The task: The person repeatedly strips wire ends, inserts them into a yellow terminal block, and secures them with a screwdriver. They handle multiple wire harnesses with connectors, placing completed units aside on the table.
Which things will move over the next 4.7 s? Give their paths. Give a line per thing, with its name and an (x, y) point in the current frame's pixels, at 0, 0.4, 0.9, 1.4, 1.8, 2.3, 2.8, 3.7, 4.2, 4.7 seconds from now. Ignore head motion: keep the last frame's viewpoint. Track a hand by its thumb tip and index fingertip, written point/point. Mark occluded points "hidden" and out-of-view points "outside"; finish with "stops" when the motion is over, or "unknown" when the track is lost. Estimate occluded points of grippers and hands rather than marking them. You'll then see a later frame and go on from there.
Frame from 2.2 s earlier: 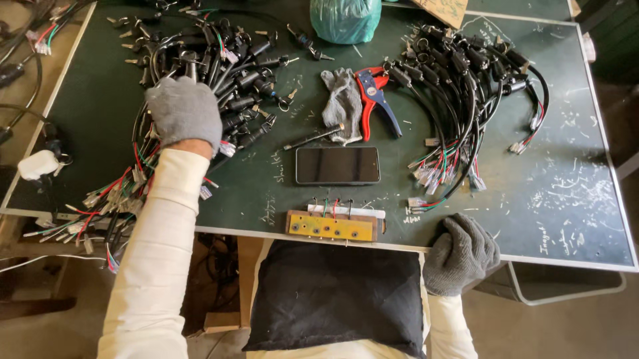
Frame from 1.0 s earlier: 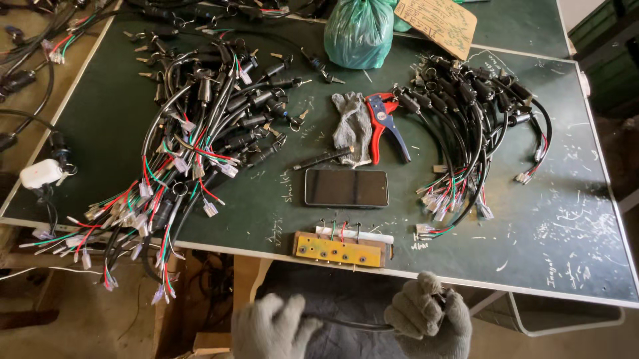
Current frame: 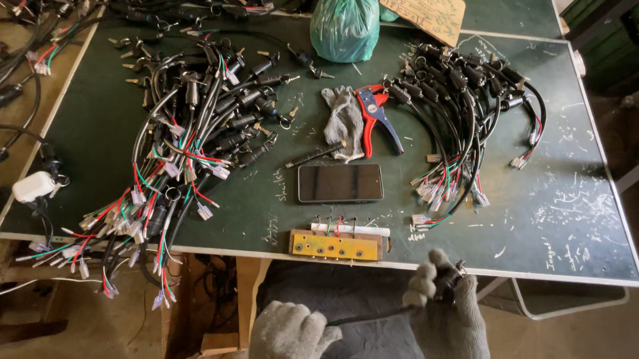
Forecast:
black key-switch wire harness: (399, 312) (406, 319) (386, 302) (396, 327) (375, 337) (352, 350) (375, 320) (373, 323) (375, 323) (372, 328)
left hand: (340, 338)/(319, 324) (381, 347)/(372, 321) (361, 336)/(354, 324) (369, 338)/(358, 334) (355, 317)/(341, 323) (305, 305)/(292, 273) (338, 322)/(332, 311) (333, 321)/(334, 311) (338, 324)/(339, 313) (340, 328)/(336, 323)
right hand: (475, 281)/(436, 253) (408, 321)/(413, 296) (389, 318)/(390, 271) (433, 294)/(406, 305) (449, 290)/(446, 327) (404, 355)/outside (354, 326)/(351, 303) (345, 330)/(351, 304) (347, 320)/(348, 314) (344, 330)/(350, 322)

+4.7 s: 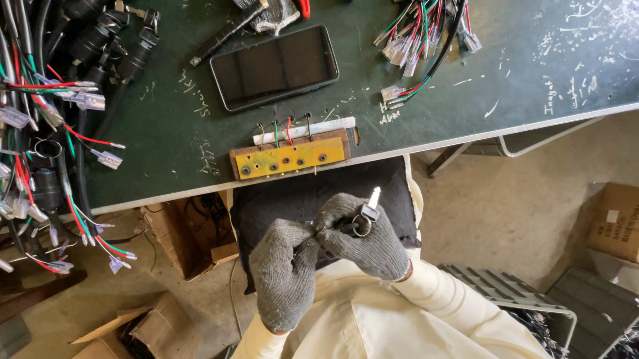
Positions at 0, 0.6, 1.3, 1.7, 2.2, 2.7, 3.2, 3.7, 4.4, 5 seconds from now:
black key-switch wire harness: (349, 226) (352, 229) (354, 227) (349, 227) (343, 206) (336, 198) (334, 189) stops
left hand: (314, 237)/(307, 235) (310, 236)/(305, 235) (309, 236)/(307, 233) (305, 231)/(303, 230) (299, 220)/(298, 219) (296, 215)/(294, 214) (285, 196)/(279, 203) (284, 188)/(278, 194) (283, 200)/(277, 210) (300, 187)/(290, 194)
right hand: (321, 235)/(326, 225) (323, 236)/(323, 227) (324, 232)/(325, 226) (319, 238)/(318, 225) (328, 197)/(322, 207) (322, 182)/(314, 194) (317, 182)/(313, 186) (318, 182)/(311, 183) (317, 184)/(312, 183) (314, 187)/(309, 185)

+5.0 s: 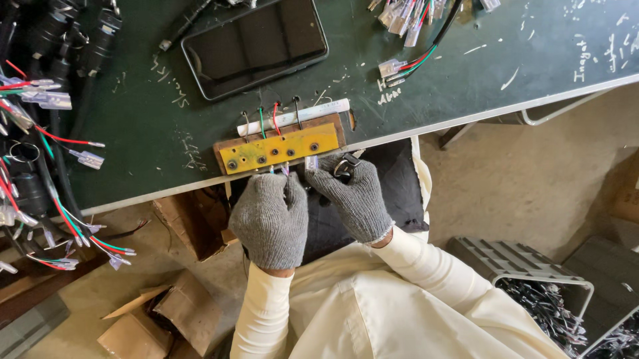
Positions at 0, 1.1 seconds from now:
left hand: (294, 174)/(284, 183) (265, 175)/(258, 182)

